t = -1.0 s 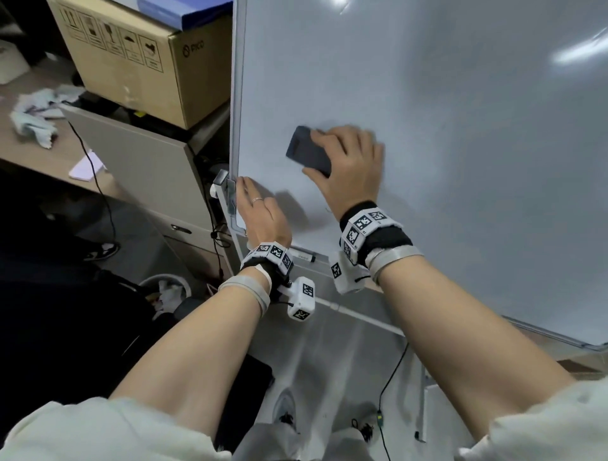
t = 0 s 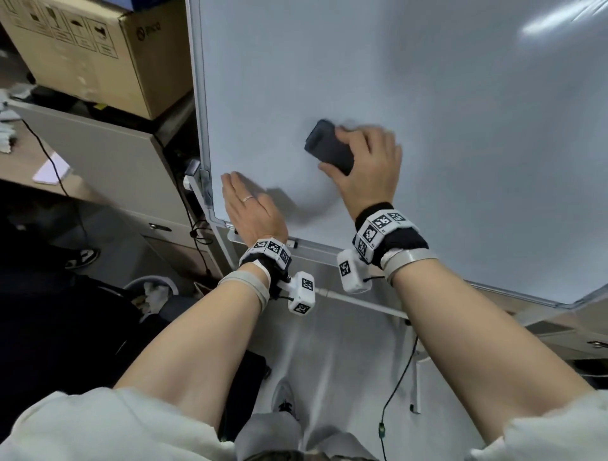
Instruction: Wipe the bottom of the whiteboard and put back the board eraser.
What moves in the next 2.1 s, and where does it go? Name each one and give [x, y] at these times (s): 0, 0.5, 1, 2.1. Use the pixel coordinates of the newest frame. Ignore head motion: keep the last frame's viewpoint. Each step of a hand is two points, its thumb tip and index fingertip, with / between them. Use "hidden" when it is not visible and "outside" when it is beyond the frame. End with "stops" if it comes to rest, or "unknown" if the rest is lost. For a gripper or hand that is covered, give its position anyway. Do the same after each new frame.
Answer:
dark grey board eraser: [332, 148] [355, 172] [370, 201] [313, 263]
left hand: [256, 197]/[230, 178] [280, 194]/[253, 178] [297, 197]/[266, 187] [277, 251]/[258, 236]
right hand: [321, 171]/[341, 141] [347, 193]/[365, 164] [361, 222]/[377, 193] [316, 267]/[322, 256]

